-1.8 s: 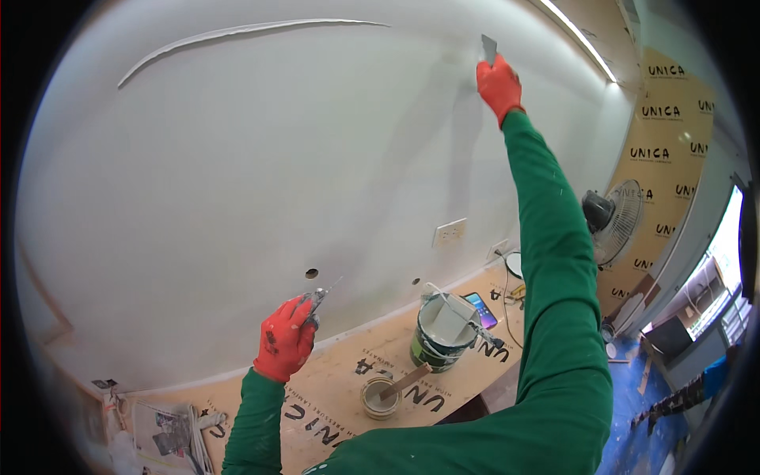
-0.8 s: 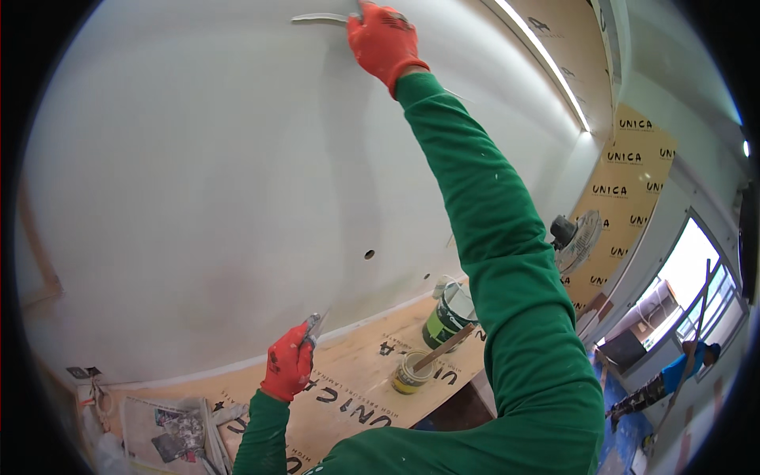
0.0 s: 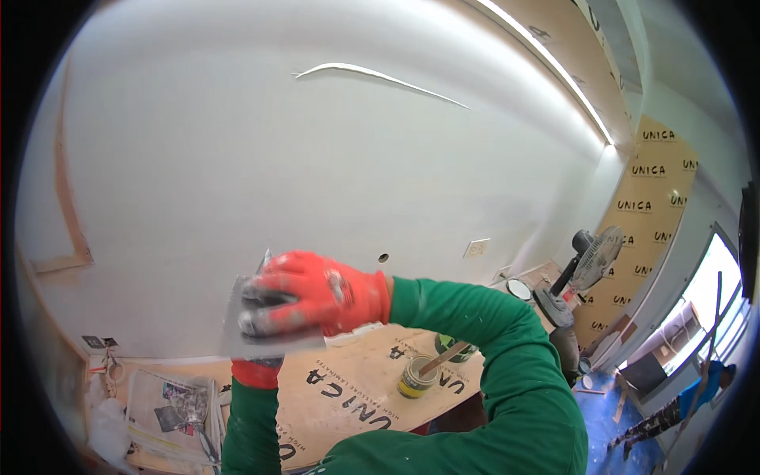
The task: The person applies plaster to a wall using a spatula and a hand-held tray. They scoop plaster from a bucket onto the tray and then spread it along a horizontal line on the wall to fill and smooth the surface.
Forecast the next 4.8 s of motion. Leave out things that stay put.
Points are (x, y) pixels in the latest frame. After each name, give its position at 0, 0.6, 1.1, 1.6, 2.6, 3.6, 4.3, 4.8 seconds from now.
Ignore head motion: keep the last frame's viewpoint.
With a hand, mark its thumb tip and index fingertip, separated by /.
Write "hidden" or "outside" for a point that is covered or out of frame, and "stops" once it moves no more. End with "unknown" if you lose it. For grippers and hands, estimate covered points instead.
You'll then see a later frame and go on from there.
wide metal plastering spatula: (271, 323) (444, 252) (501, 130) (520, 122) (264, 78) (526, 121) (353, 37) (321, 250)
flat metal plaster tray blade: (264, 264) (401, 253) (405, 271) (393, 283) (296, 339) (326, 263) (302, 311) (208, 282)
left hand: (275, 316)/(260, 284) (394, 288)/(406, 263) (396, 296)/(402, 276) (387, 303)/(392, 283) (284, 350)/(284, 340) (292, 256)/(297, 243) (262, 310)/(271, 294) (224, 304)/(177, 292)
right hand: (294, 332)/(253, 330) (460, 256)/(446, 236) (501, 143)/(503, 129) (515, 124)/(514, 127) (272, 104)/(281, 95) (520, 129)/(526, 124) (350, 61)/(357, 61) (326, 265)/(329, 243)

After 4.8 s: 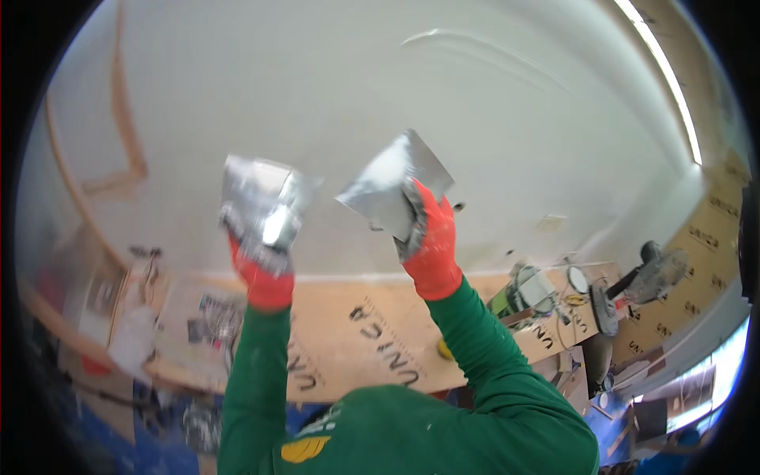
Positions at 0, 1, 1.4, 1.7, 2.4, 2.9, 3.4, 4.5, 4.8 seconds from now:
wide metal plastering spatula: (394, 185) (587, 156) (601, 108) (614, 126) (542, 45) (381, 12) (522, 125) (581, 113) (529, 68)
flat metal plaster tray blade: (266, 202) (393, 249) (420, 247) (431, 247) (388, 279) (341, 301) (345, 324) (398, 300) (376, 308)
left hand: (278, 226)/(230, 208) (378, 243)/(385, 227) (406, 243)/(411, 229) (418, 240)/(422, 229) (372, 268)/(380, 259) (324, 294)/(333, 281) (323, 328)/(327, 309) (384, 288)/(390, 288) (364, 297)/(372, 292)
right hand: (396, 202)/(404, 179) (594, 168)/(590, 162) (594, 114)/(595, 118) (609, 130)/(609, 131) (534, 61)/(539, 57) (382, 41)/(386, 28) (535, 147)/(527, 125) (575, 120)/(577, 117) (524, 86)/(529, 80)

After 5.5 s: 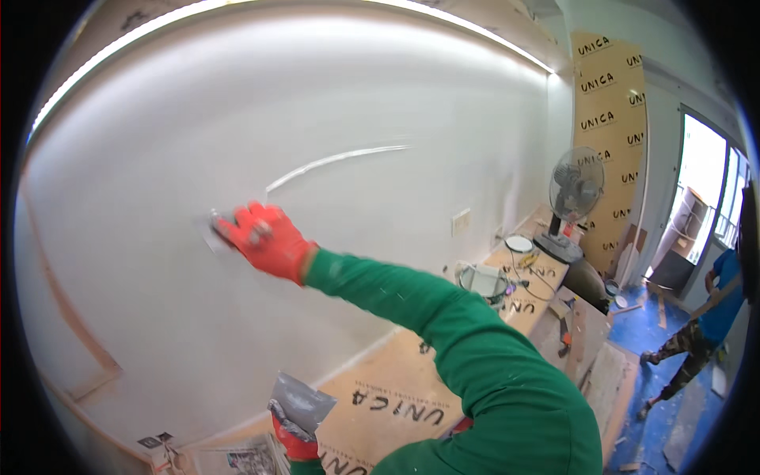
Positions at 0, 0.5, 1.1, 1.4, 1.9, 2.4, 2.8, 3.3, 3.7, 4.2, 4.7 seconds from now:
wide metal plastering spatula: (218, 232) (347, 323) (477, 133) (453, 130) (292, 167) (262, 344) (389, 208) (374, 154) (281, 313) (347, 362) (466, 147)
flat metal plaster tray blade: (303, 403) (312, 345) (330, 324) (319, 344) (281, 389) (282, 381) (280, 353) (278, 393) (241, 414) (306, 381) (334, 396)
left hand: (275, 402)/(282, 387) (320, 352)/(301, 336) (307, 324)/(309, 315) (305, 345)/(302, 335) (252, 388)/(265, 378) (276, 372)/(280, 362) (271, 354)/(270, 340) (255, 394)/(260, 380) (235, 424)/(213, 407) (301, 404)/(307, 385) (317, 400)/(314, 389)
right hand: (240, 240)/(224, 221) (373, 326)/(351, 322) (473, 145)/(476, 139) (452, 142)/(454, 137) (303, 195)/(305, 180) (293, 344)/(268, 334) (415, 220)/(411, 212) (381, 173)/(383, 167) (291, 323)/(282, 315) (362, 354)/(350, 351) (463, 156)/(464, 159)

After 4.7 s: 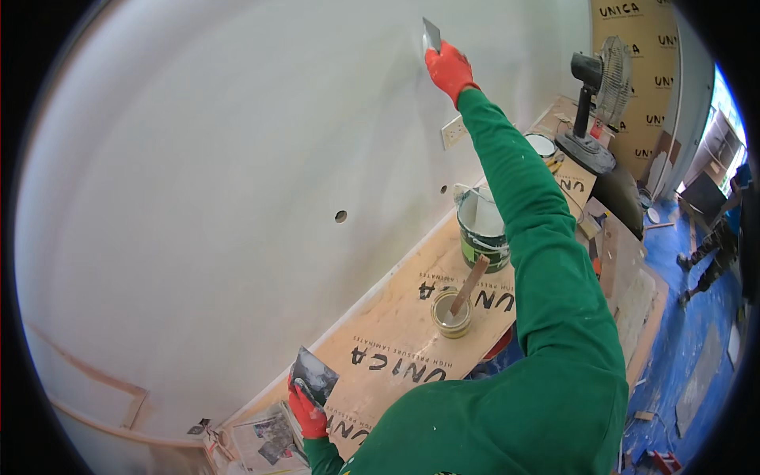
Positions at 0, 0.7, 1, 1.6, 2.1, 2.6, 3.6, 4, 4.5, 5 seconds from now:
wide metal plastering spatula: (432, 36) (391, 39) (290, 79) (201, 273) (406, 88) (456, 89) (226, 206) (212, 337) (372, 146) (379, 108)
flat metal plaster tray blade: (316, 375) (322, 348) (315, 369) (307, 409) (330, 389) (359, 338) (310, 401) (281, 365) (246, 332) (263, 369)
left hand: (298, 384)/(297, 369) (305, 357)/(303, 341) (298, 378)/(296, 362) (298, 425)/(290, 412) (322, 404)/(312, 389) (347, 352)/(342, 335) (295, 411)/(292, 395) (273, 371)/(270, 357) (260, 346)/(221, 329) (247, 381)/(243, 367)
right hand: (429, 49)/(434, 53) (395, 50)/(399, 48) (297, 105)/(301, 90) (215, 284)/(198, 273) (424, 100)/(411, 76) (457, 99)/(454, 82) (240, 220)/(238, 208) (238, 351)/(214, 342) (393, 161)/(377, 144) (384, 134)/(388, 120)

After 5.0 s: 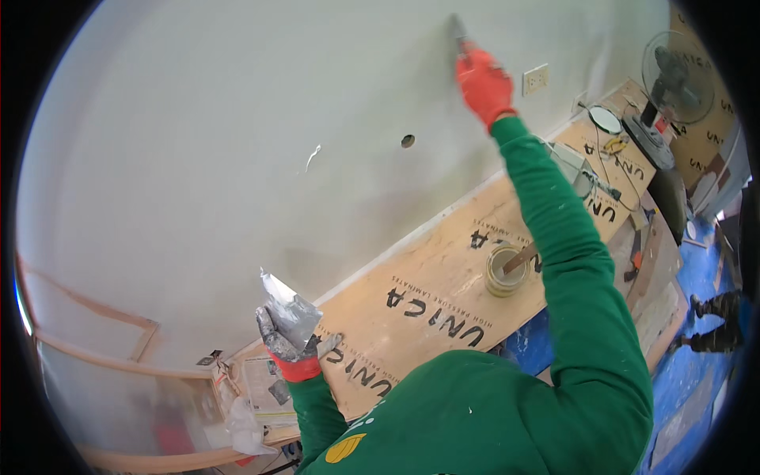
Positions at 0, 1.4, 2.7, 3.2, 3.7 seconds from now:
wide metal plastering spatula: (458, 36) (561, 288) (407, 201) (286, 369) (487, 141)
flat metal plaster tray blade: (291, 309) (417, 290) (266, 377) (232, 377) (254, 328)
small yellow can with wooden stir stick: (507, 271) (502, 272) (351, 344) stops
left hand: (272, 322)/(268, 306) (411, 274)/(424, 277) (258, 373)/(264, 371) (246, 409)/(224, 395) (253, 353)/(244, 331)
right hand: (461, 63)/(465, 50) (561, 301)/(559, 292) (412, 206)/(404, 205) (300, 403)/(296, 358) (487, 158)/(491, 145)

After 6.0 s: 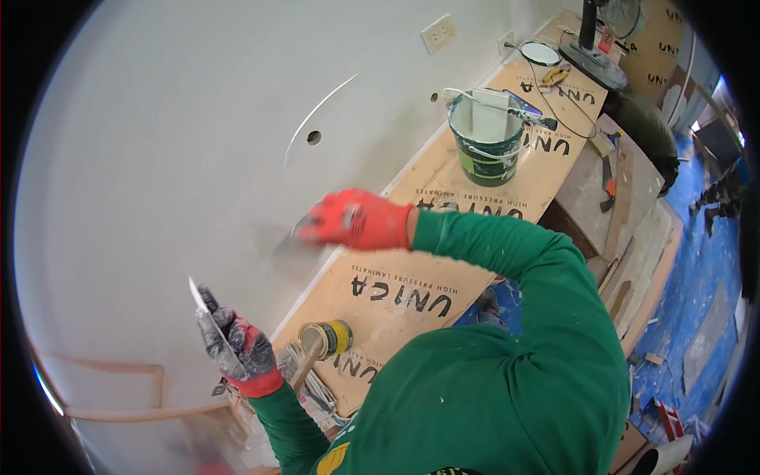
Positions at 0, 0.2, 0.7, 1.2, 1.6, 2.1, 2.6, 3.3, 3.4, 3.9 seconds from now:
wide metal plastering spatula: (297, 237) (391, 48) (352, 51) (399, 17) (280, 143) (300, 149) (371, 9) (305, 102) (266, 218) (423, 4)
flat metal plaster tray blade: (210, 315) (221, 307) (234, 310) (233, 333) (241, 348) (248, 364) (263, 321) (277, 271) (290, 274) (236, 307)
left hand: (204, 328)/(205, 300) (205, 320)/(207, 296) (257, 323)/(210, 312) (255, 340)/(212, 333) (258, 356)/(217, 349) (269, 376)/(225, 366) (284, 336)/(235, 330) (301, 284)/(260, 263) (307, 272)/(280, 247) (226, 324)/(219, 305)
right hand: (327, 229)/(300, 227) (387, 74)/(390, 59) (373, 55)/(374, 47) (404, 35)/(411, 24) (297, 164)/(291, 143) (310, 150)/(320, 154) (378, 29)/(383, 21) (326, 120)/(315, 97) (324, 218)/(283, 203) (410, 27)/(413, 10)

